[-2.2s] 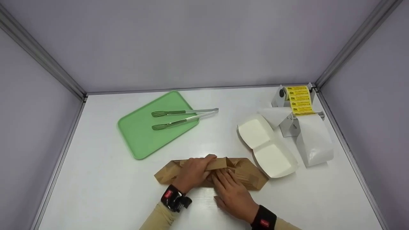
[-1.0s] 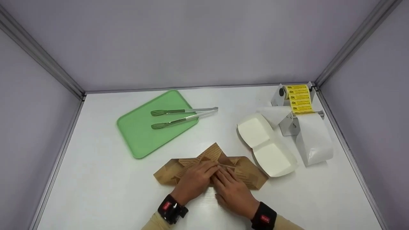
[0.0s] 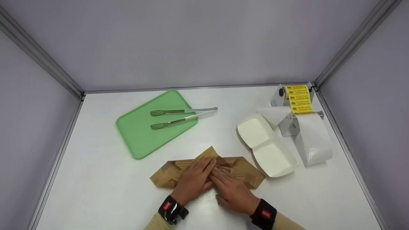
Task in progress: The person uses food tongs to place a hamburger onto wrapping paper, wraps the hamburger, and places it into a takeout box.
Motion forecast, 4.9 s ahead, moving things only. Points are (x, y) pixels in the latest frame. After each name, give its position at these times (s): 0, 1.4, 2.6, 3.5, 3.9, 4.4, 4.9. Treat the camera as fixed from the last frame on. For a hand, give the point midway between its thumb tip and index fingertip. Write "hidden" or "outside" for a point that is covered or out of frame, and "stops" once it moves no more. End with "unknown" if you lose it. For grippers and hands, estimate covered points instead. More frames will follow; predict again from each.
right hand: (214, 181) (236, 164) (243, 166) (252, 175) (252, 174) (252, 174) (248, 172)

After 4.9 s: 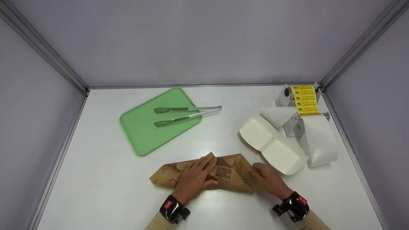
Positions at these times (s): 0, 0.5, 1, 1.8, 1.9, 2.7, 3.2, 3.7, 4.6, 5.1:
brown printed wrapping paper around hamburger: (210, 173) (210, 174) (209, 174) (208, 174) (208, 174) (207, 174) (206, 174) (205, 174) stops
left hand: (217, 169) (219, 170) (221, 171) (221, 172) (220, 173) (221, 171) (217, 172) (216, 168) (199, 168) (176, 166)
right hand: (252, 172) (243, 171) (236, 165) (225, 169) (223, 170) (227, 169) (217, 172) (212, 175) stops

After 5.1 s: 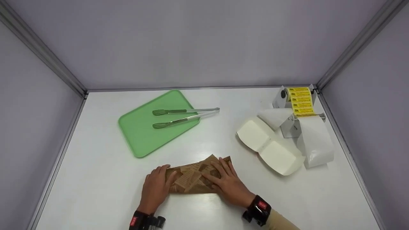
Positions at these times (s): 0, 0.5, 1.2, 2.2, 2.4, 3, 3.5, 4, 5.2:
brown printed wrapping paper around hamburger: (200, 176) (199, 176) (199, 177) (201, 176) (202, 175) (205, 175) (210, 173) (215, 172) (216, 172)
left hand: (174, 168) (159, 179) (159, 179) (166, 172) (170, 170) (182, 168) (198, 167) (212, 169) (221, 172)
right hand: (207, 177) (208, 177) (208, 177) (208, 176) (208, 177) (208, 176) (210, 174) (214, 171) (214, 172)

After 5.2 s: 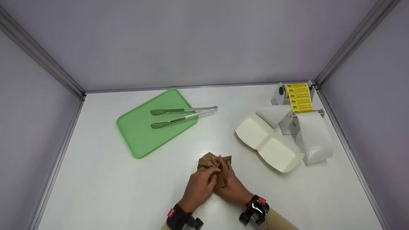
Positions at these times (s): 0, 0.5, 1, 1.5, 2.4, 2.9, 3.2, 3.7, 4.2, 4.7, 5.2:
left hand: (220, 171) (222, 171) (219, 169) (217, 169) (212, 176) (212, 175) (213, 175) (213, 174) (213, 174) stops
right hand: (213, 170) (218, 167) (222, 166) (218, 167) (215, 168) (215, 168) (214, 168) (214, 167) (215, 168) (218, 167) (243, 152)

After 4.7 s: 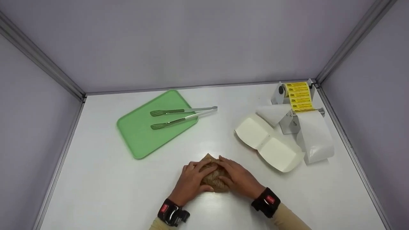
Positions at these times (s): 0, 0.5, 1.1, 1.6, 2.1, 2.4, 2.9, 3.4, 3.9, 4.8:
right hand: (218, 168) (243, 152) (275, 129) (293, 120) (303, 120) (303, 121) (299, 127) (297, 124) (295, 118) (296, 116)

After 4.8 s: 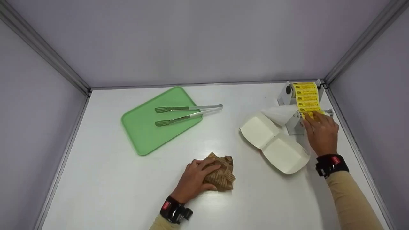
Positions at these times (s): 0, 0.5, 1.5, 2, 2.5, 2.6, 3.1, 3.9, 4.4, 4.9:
yellow sticker label: (311, 116) (312, 115) (314, 114) (328, 116) (340, 113) (342, 109) (316, 108) (253, 147) (229, 169) (227, 173)
right hand: (304, 117) (304, 117) (321, 116) (335, 114) (344, 113) (342, 113) (312, 120) (263, 144) (238, 162) (233, 168)

